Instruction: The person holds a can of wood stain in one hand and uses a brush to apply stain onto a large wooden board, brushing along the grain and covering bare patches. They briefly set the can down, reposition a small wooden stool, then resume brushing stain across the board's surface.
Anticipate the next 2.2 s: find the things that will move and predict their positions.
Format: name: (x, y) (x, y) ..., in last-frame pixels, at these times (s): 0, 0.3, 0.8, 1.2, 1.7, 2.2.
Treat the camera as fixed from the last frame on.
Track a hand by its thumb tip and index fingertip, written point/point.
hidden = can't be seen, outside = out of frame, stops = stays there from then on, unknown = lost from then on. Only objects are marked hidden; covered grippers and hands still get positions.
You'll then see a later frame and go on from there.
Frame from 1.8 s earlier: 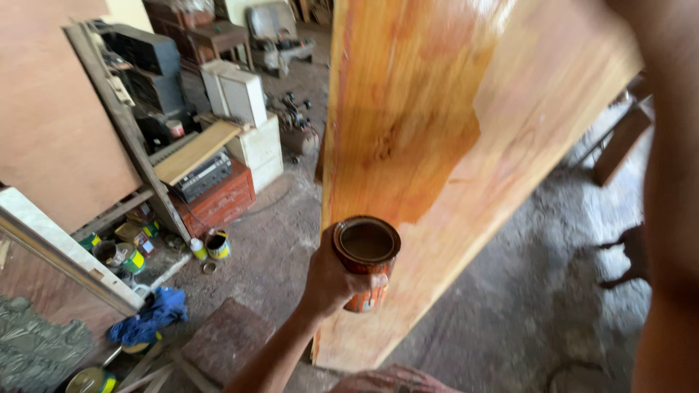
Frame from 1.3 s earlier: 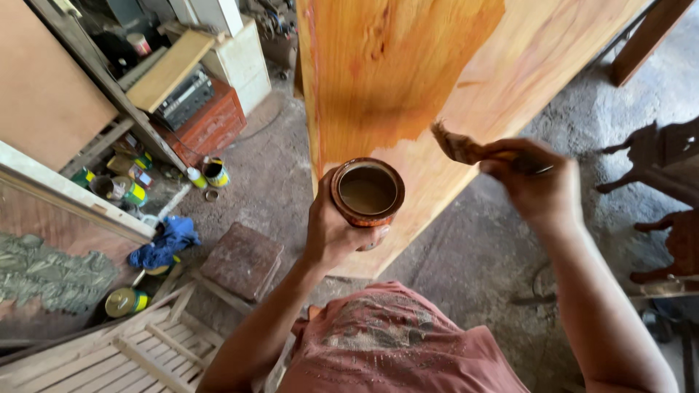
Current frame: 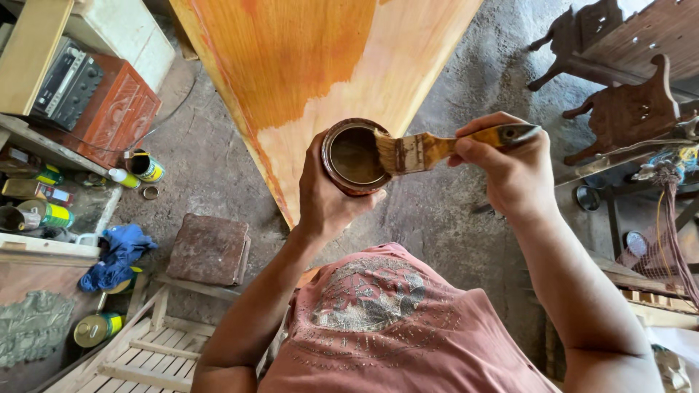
open orange can of wood stain: (357, 160) (348, 143) (317, 162) (315, 164) (324, 163) (343, 164)
wooden-handled paintbrush: (448, 146) (476, 115) (386, 111) outside (406, 122) outside
left hand: (381, 186)/(339, 130) (374, 171)/(324, 113) (344, 182)/(288, 131) (344, 184)/(288, 132) (350, 185)/(296, 125) (367, 187)/(318, 124)
right hand: (462, 143)/(461, 134) (505, 114)/(503, 110) (397, 134)/(385, 123) outside (408, 133)/(398, 128) outside

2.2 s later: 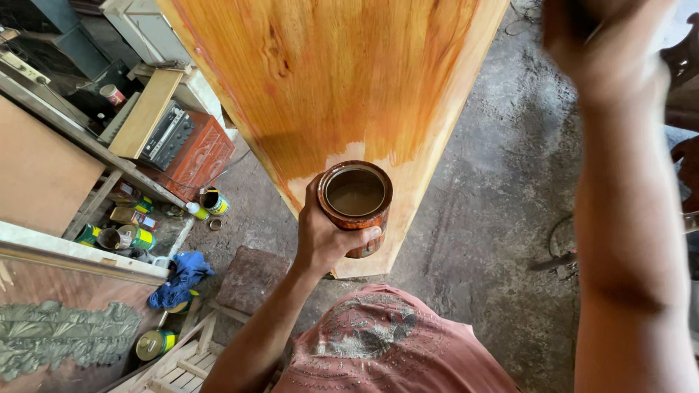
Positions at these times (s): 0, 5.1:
open orange can of wood stain: (356, 207) (345, 163)
left hand: (376, 229)/(336, 173) (369, 176)/(318, 123)

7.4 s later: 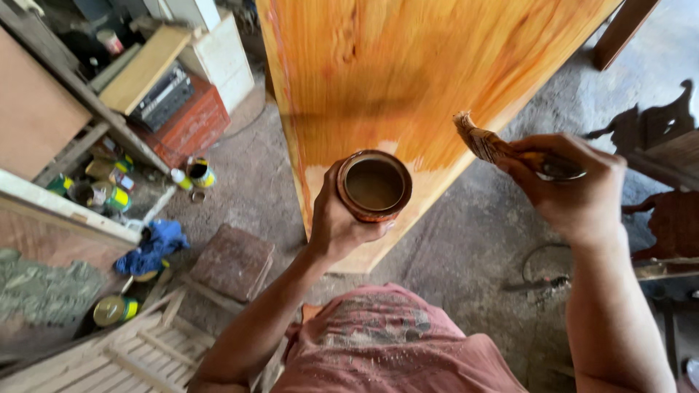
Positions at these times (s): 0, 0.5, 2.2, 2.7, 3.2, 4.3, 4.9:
open orange can of wood stain: (372, 193) (395, 206) (413, 187) (413, 179) (396, 180) (353, 200) (322, 203)
wooden-handled paintbrush: (511, 155) (423, 193) outside hidden hidden (548, 106) (527, 111)
left hand: (392, 220)/(354, 158) (406, 240)/(367, 178) (429, 214)/(404, 142) (433, 204)/(407, 134) (416, 202)/(383, 137) (370, 223)/(335, 161) (343, 223)/(302, 171)
right hand: (505, 158)/(520, 144) (416, 201)/(420, 187) outside/(585, 4) unknown

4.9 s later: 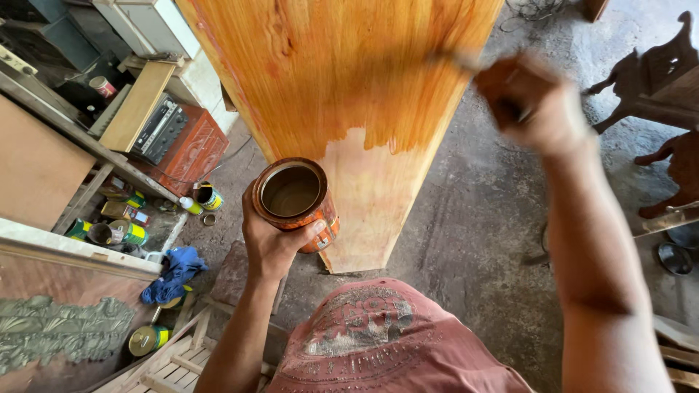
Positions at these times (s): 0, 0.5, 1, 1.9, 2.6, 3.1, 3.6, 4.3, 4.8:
open orange can of wood stain: (297, 204) (275, 215) (270, 214) (273, 248) (274, 245) (279, 236) (282, 231) (291, 225) (298, 218)
wooden-handled paintbrush: (483, 79) (388, 171) (357, 177) (316, 186) (334, 183) (348, 189) (359, 187) (390, 142) (401, 170)
left hand: (320, 221)/(273, 177) (302, 227)/(249, 193) (296, 229)/(241, 195) (299, 256)/(247, 232) (304, 253)/(248, 230) (307, 248)/(256, 220) (309, 243)/(257, 214) (315, 240)/(268, 204) (324, 233)/(274, 193)
right hand: (492, 90)/(483, 103) (390, 177)/(384, 170) unknown

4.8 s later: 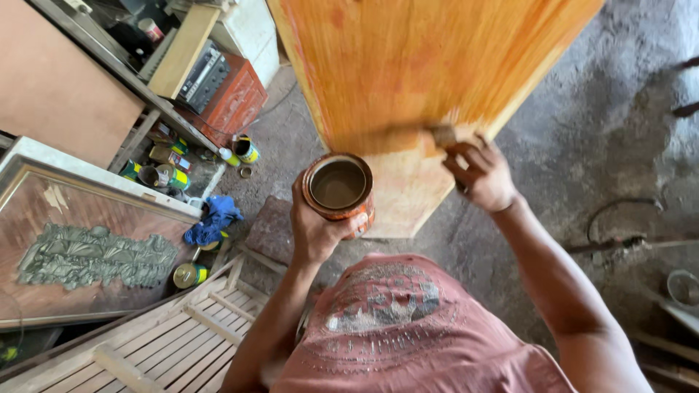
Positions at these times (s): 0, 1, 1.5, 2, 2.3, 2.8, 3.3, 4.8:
open orange can of wood stain: (340, 194) (350, 187) (356, 187) (360, 190) (357, 184) (366, 180) (374, 179) (375, 184)
wooden-handled paintbrush: (451, 151) (491, 130) (459, 148) (512, 105) (464, 170) (484, 168) (478, 166) (495, 155)
left hand: (364, 213)/(317, 167) (371, 208)/(331, 162) (377, 208)/(335, 159) (382, 211)/(340, 161) (378, 207)/(336, 156) (386, 204)/(346, 150) (392, 207)/(355, 151) (394, 211)/(356, 155)
right hand: (459, 171)/(450, 165) (485, 164)/(481, 158) (459, 174)/(457, 167) (494, 140)/(493, 138) (466, 187)/(461, 180) (482, 180)/(477, 171) (479, 164)/(484, 164) (490, 156)/(492, 154)

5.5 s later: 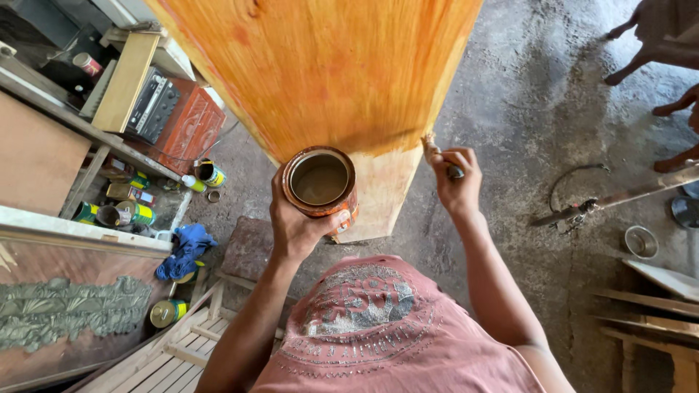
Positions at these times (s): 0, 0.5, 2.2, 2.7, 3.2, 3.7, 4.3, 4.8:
open orange can of wood stain: (321, 190) (308, 195) (284, 206) (280, 214) (255, 243) (260, 252) (264, 253) (272, 265)
wooden-handled paintbrush: (439, 157) (449, 184) (397, 95) outside (429, 197) (452, 226) (388, 222) (336, 224)
left hand: (345, 211)/(297, 162) (332, 217)/(283, 171) (312, 220)/(256, 183) (309, 229)/(256, 194) (290, 252)/(223, 238) (292, 259)/(231, 251) (288, 261)/(242, 253) (295, 264)/(251, 274)
right hand: (438, 158)/(441, 158) (447, 183)/(457, 174) (406, 110)/(397, 111) outside (432, 204)/(432, 200) (461, 238)/(458, 230) (395, 234)/(389, 223) (349, 229)/(339, 226)

